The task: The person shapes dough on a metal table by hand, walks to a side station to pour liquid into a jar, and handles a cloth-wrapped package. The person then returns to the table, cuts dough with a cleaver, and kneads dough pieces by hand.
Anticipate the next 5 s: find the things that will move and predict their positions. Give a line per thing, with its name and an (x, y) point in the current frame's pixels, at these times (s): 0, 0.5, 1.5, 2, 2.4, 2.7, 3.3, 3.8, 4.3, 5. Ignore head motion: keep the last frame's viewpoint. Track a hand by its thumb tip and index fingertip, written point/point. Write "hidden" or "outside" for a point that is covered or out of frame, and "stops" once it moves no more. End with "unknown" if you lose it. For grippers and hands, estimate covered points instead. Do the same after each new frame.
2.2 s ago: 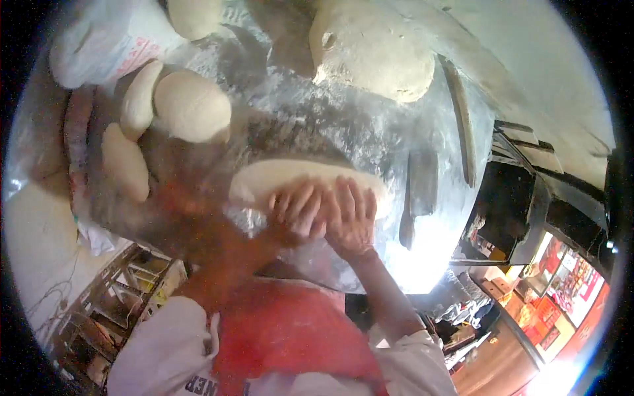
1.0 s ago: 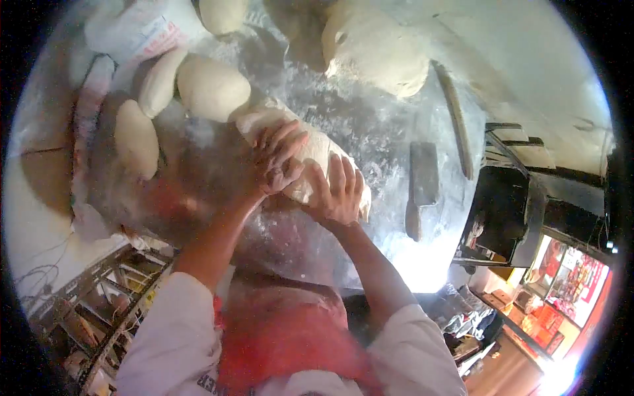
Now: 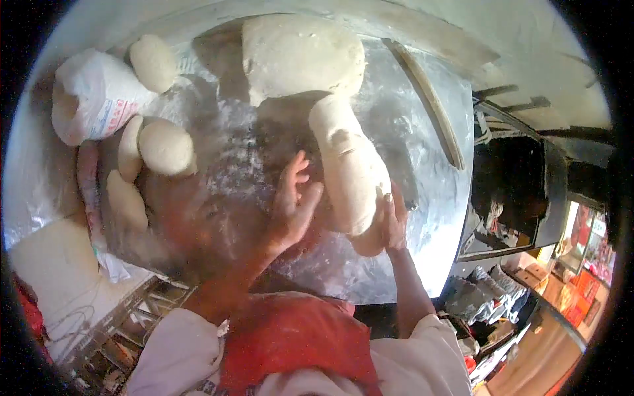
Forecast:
elongated piece of dough: (353, 176) (316, 191) (262, 195) (263, 205) (266, 205) (268, 204) (266, 198) (269, 191) (269, 197) (267, 203)
left hand: (320, 187)/(300, 159) (303, 210)/(295, 181) (285, 172)/(283, 144) (288, 200)/(278, 171) (286, 242)/(280, 209) (284, 257)/(272, 231) (295, 167)/(288, 141) (299, 194)/(295, 170) (292, 220)/(291, 201) (281, 229)/(271, 211)
right hand: (387, 194)/(385, 183) (322, 218)/(343, 200) (249, 170)/(248, 147) (256, 202)/(253, 182) (257, 234)/(251, 217) (253, 265)/(243, 248) (251, 150)/(257, 144) (256, 171)/(265, 164) (257, 202)/(265, 197) (236, 232)/(242, 223)

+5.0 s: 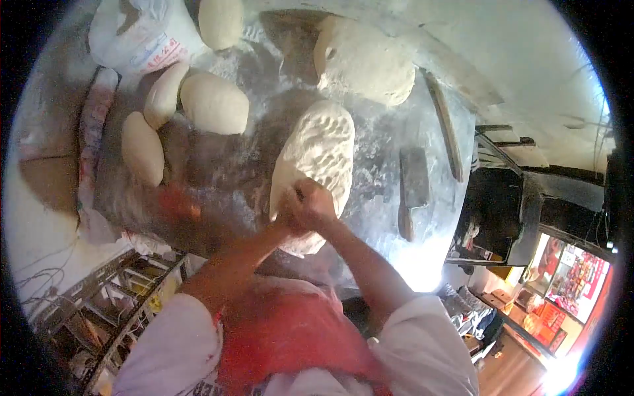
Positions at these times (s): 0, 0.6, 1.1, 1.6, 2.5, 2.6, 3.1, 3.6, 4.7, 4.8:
elongated piece of dough: (312, 176) (311, 169) (314, 167) (314, 169) (314, 163) (312, 171) (312, 172) (314, 166) (311, 175) (309, 178)
left hand: (311, 206)/(305, 187) (331, 160)/(330, 148) (334, 187)/(333, 174) (310, 210)/(309, 195) (321, 112)/(312, 109) (318, 93)/(315, 100) (319, 153)/(319, 140) (341, 99)/(338, 99) (327, 147)/(321, 133) (315, 186)/(311, 158)
right hand: (286, 194)/(292, 187) (308, 132)/(313, 128) (314, 162)/(316, 158) (298, 192)/(300, 187) (325, 109)/(338, 91) (325, 119)/(338, 98) (316, 165)/(324, 138) (308, 145)/(331, 113) (304, 201)/(321, 177) (306, 217)/(318, 194)

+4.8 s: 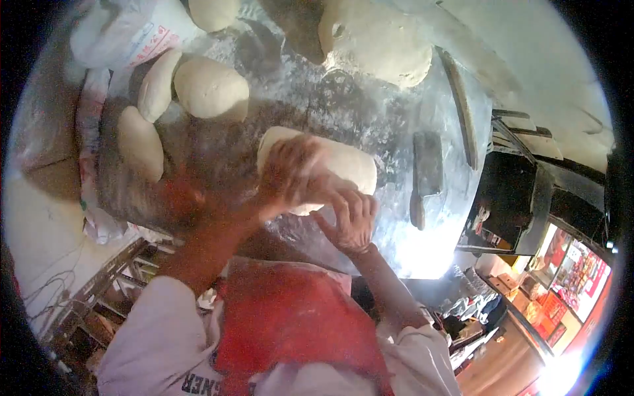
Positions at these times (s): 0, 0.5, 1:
elongated piece of dough: (319, 168) (322, 117) (313, 165)
left hand: (325, 177)/(320, 147) (331, 99)/(335, 78) (318, 183)/(315, 156)
right hand: (316, 209)/(329, 186) (331, 110)/(339, 85) (319, 199)/(327, 172)

